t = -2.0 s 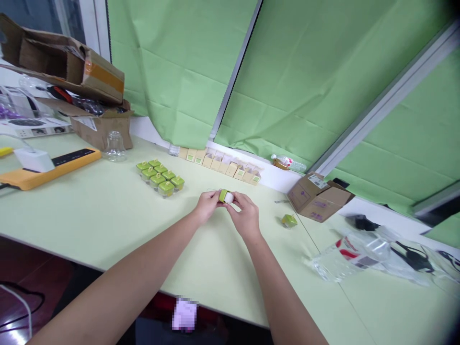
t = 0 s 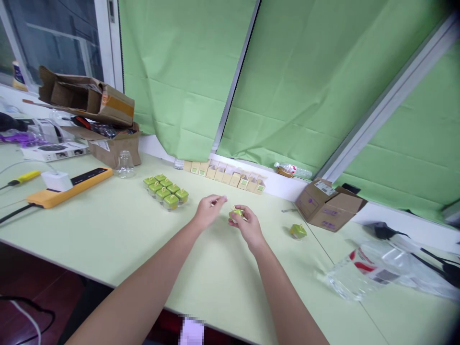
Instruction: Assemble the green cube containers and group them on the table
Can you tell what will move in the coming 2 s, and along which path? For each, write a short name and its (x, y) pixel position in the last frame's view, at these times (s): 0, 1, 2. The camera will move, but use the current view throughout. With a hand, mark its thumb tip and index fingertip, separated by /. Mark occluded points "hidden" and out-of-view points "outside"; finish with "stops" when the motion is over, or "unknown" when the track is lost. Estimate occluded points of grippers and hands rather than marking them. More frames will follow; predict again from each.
green cube container with white insert: (236, 215) (227, 218) (266, 226)
left hand: (224, 198)/(226, 202) (226, 228)/(229, 221) (220, 222)/(229, 213)
right hand: (232, 213)/(235, 208) (232, 212)/(230, 212) (271, 221)/(269, 222)

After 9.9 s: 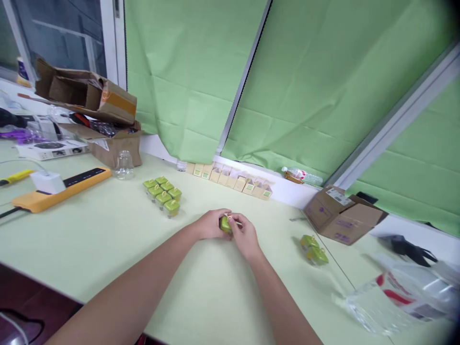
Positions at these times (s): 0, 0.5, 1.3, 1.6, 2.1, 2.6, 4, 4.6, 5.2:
green cube container lid: (226, 223) (237, 219) (238, 218) (235, 220) (232, 219) (233, 216) (228, 212) (231, 219) (233, 221)
small white insert: hidden (236, 225) (236, 223) (239, 226) (245, 222) (241, 232) stops
clear cube container base: (224, 230) (217, 212) (214, 210) (214, 210) (214, 210) hidden hidden hidden hidden
left hand: (231, 240)/(235, 217) (220, 216)/(227, 199) (230, 224)/(245, 212) (232, 230)/(245, 213) (234, 229)/(242, 214) (239, 226)/(240, 210) (231, 220)/(232, 208) (231, 226)/(239, 215) (231, 225)/(244, 217)
right hand: (229, 217)/(227, 218) (236, 218)/(239, 217) (233, 219)/(232, 213) (236, 222)/(232, 216) (246, 217)/(244, 216) (245, 216)/(242, 219) (250, 214)/(251, 212) (238, 220)/(233, 220) (239, 221)/(233, 222)

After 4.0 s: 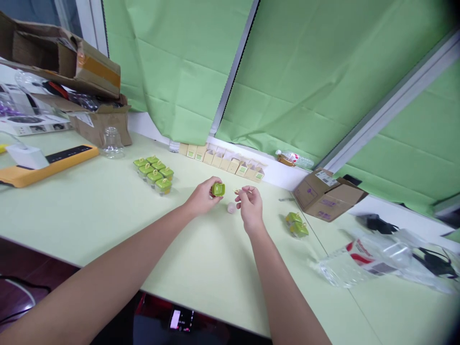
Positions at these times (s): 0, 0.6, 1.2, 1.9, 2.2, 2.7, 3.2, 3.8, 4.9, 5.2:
green cube container lid: (218, 190) (221, 196) (223, 198) (222, 194) (224, 195) (230, 191) (229, 193) (229, 189) (223, 186) (222, 186)
small white insert: (231, 208) (231, 208) (231, 208) (231, 208) (231, 208) (231, 208) (231, 208) (231, 208) (230, 190) (229, 189)
left hand: (222, 197)/(222, 186) (221, 202)/(229, 192) (221, 201)/(234, 194) (223, 201)/(230, 190) (226, 200)/(232, 189) (227, 190)/(230, 184) (222, 192)/(225, 191) (227, 188)/(230, 189) (223, 180)/(221, 186) (222, 180)/(221, 186)
right hand: (239, 191)/(241, 190) (228, 197)/(224, 197) (229, 197)/(224, 199) (227, 195)/(223, 193) (228, 192)/(229, 192) (232, 190)/(232, 191) (229, 192)/(238, 193) (233, 187)/(236, 181) (229, 192)/(234, 187) (227, 192)/(233, 188)

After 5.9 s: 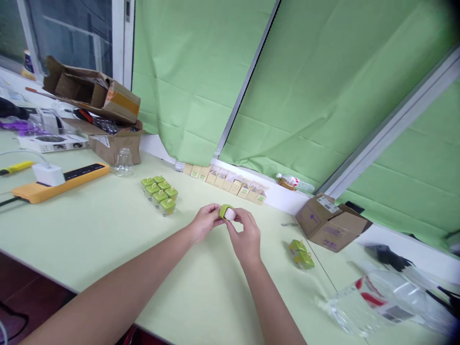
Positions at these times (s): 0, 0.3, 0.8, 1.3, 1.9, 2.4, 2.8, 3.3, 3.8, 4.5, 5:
green cube container lid: (225, 212) (224, 211) (223, 211) (223, 212) (223, 209) (224, 210) (223, 208) (224, 213) (223, 211) (212, 203) (211, 210)
left hand: (228, 208)/(225, 211) (227, 208)/(224, 211) (227, 208)/(224, 211) (226, 208)/(222, 211) (226, 209)/(224, 209) (226, 211)/(226, 210) (225, 208)/(227, 206) (226, 212)/(226, 211) (227, 211)/(226, 210) (211, 199)/(214, 201) (209, 206)/(210, 210)
right hand: (231, 221)/(231, 212) (231, 220)/(231, 211) (230, 220)/(229, 211) (229, 221)/(230, 209) (223, 222)/(235, 204) (228, 216)/(225, 206) (232, 214)/(226, 209) (239, 211)/(231, 208) (234, 213)/(229, 212) stops

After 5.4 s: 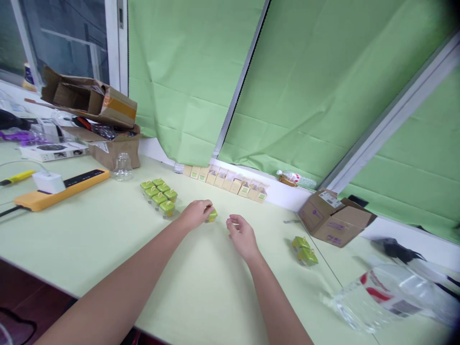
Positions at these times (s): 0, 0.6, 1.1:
green cube container lid: (212, 215) (265, 230) (287, 240)
clear cube container base: (211, 219) (266, 236) (286, 247)
left hand: (214, 209)/(213, 213) (220, 213)/(218, 220) (222, 217)/(219, 224)
right hand: (226, 221)/(227, 216) (260, 226)/(265, 228) (260, 222)/(262, 214)

